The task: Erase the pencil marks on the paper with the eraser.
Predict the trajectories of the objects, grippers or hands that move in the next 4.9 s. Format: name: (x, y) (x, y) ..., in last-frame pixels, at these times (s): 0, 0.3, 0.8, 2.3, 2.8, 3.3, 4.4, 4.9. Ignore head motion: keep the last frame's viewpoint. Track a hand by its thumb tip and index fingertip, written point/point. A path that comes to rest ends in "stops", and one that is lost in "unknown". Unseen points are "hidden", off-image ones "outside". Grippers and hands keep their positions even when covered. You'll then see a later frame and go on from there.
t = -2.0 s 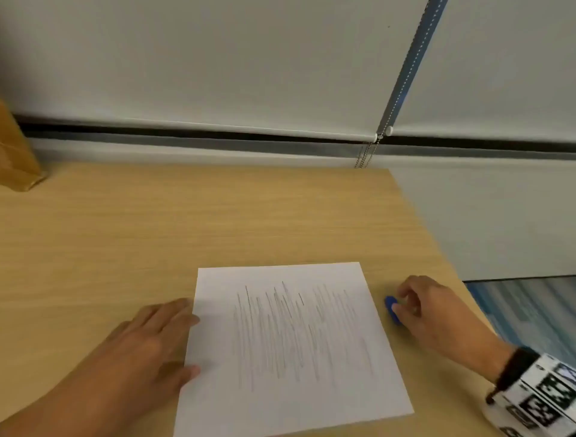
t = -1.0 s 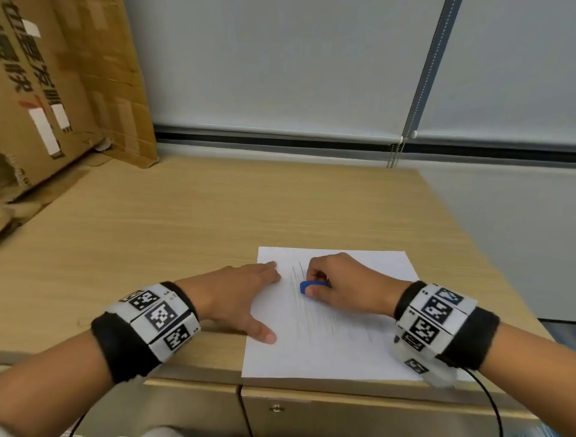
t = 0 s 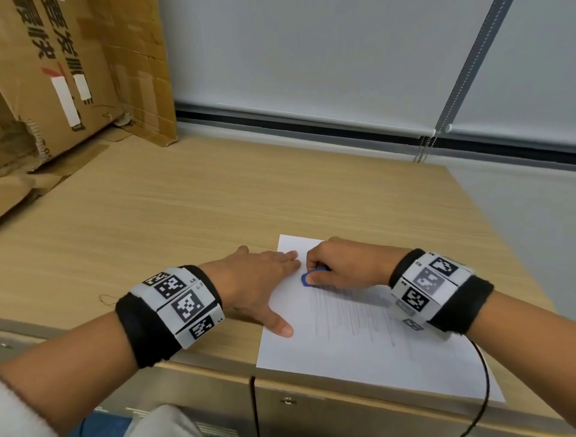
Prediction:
small blue eraser: (310, 278) (309, 285) (309, 259) (313, 279) (311, 264) (311, 275) (312, 305) (308, 285)
right hand: (303, 278)/(317, 280) (303, 285)/(316, 283) (302, 259)/(317, 263) (309, 278)/(333, 279) (306, 265)/(327, 270) (305, 273)/(330, 278) (307, 304)/(338, 305) (300, 285)/(328, 289)

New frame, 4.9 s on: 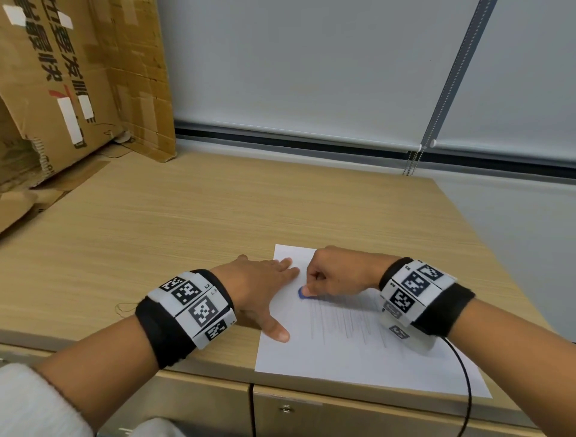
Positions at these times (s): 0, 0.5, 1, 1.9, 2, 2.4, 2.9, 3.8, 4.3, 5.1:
small blue eraser: (304, 292) (310, 337) (311, 317) (304, 281) (304, 296) (303, 286) (308, 268) (311, 268) (311, 281) (303, 277)
right hand: (296, 292)/(323, 295) (304, 331)/(337, 329) (305, 317)/(338, 316) (296, 280)/(322, 284) (299, 296)/(325, 298) (297, 284)/(321, 288) (303, 269)/(331, 270) (306, 267)/(333, 265) (306, 277)/(332, 279) (299, 275)/(325, 278)

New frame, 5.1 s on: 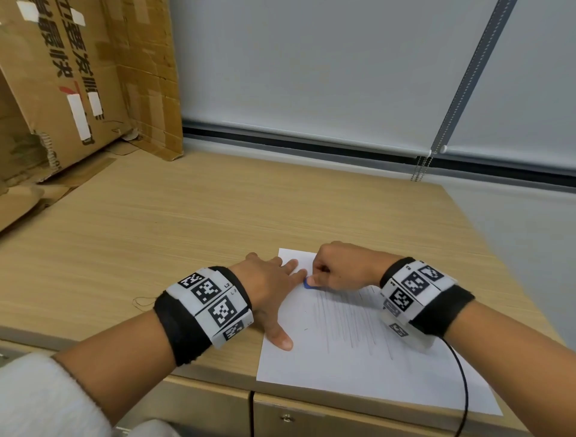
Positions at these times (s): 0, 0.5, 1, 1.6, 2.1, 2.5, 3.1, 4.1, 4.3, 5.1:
small blue eraser: (309, 283) (315, 323) (315, 307) (316, 309) (319, 319) (319, 287) (317, 289) (322, 302) (319, 296) (318, 329)
right hand: (304, 280)/(331, 284) (310, 320)/(343, 316) (310, 307)/(344, 308) (311, 308)/(345, 310) (314, 315)/(347, 312) (315, 285)/(340, 287) (313, 285)/(338, 287) (316, 297)/(344, 299) (315, 294)/(345, 299) (313, 323)/(347, 322)

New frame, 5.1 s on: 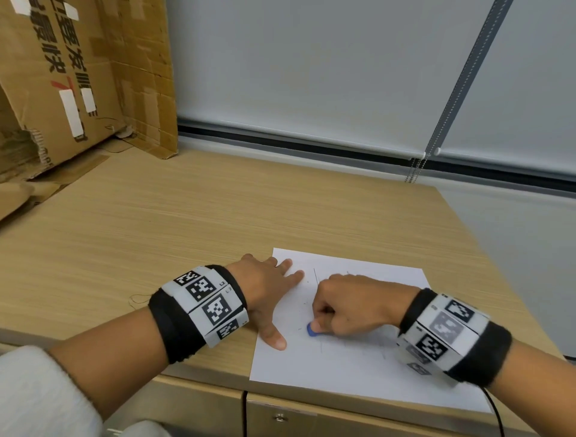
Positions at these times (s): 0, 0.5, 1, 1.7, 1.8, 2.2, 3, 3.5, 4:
small blue eraser: (312, 329) (318, 342) (316, 318) (318, 311) (315, 290) (310, 270) (319, 315) (319, 315) (325, 352)
right hand: (307, 322)/(340, 322) (315, 337)/(349, 334) (314, 313)/(344, 311) (315, 309)/(343, 309) (310, 288)/(338, 293) (304, 268)/(329, 273) (315, 313)/(348, 313) (313, 314)/(348, 313) (319, 346)/(353, 345)

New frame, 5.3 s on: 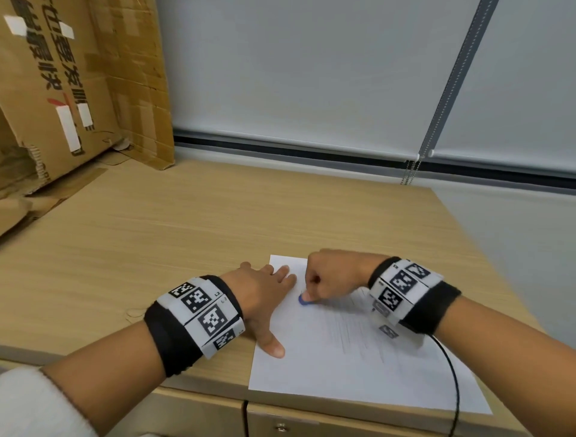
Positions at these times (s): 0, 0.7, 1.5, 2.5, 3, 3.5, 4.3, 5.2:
small blue eraser: (304, 299) (312, 272) (315, 273) (313, 273) (309, 265) (313, 278) (316, 288) (316, 306)
left hand: (277, 355)/(295, 273) (276, 353)/(296, 269) (295, 346)/(299, 272) (302, 333)/(303, 263) (301, 333)/(305, 261) (297, 337)/(304, 262) stops
right hand: (298, 299)/(325, 298) (306, 272)/(329, 277) (312, 274)/(325, 274) (313, 273)/(317, 271) (306, 269)/(310, 268) (310, 281)/(313, 280) (311, 292)/(316, 291) (309, 310)/(314, 308)

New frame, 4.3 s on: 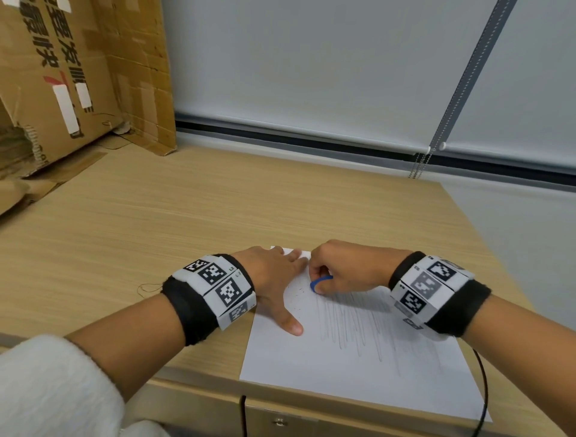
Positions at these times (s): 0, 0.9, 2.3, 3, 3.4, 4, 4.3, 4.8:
small blue eraser: (319, 283) (318, 302) (320, 318) (315, 327) (311, 287) (315, 278) (317, 275) (316, 294)
left hand: (297, 335)/(309, 257) (297, 334)/(310, 259) (292, 343)/(313, 261) (294, 341)/(304, 250) (298, 349)/(302, 258) (294, 340)/(304, 252) stops
right hand: (314, 287)/(318, 286) (311, 305)/(316, 304) (313, 323)/(319, 322) (309, 335)/(314, 332) (308, 289)/(316, 289) (312, 280)/(318, 280) (313, 280)/(317, 280) (312, 298)/(315, 297)

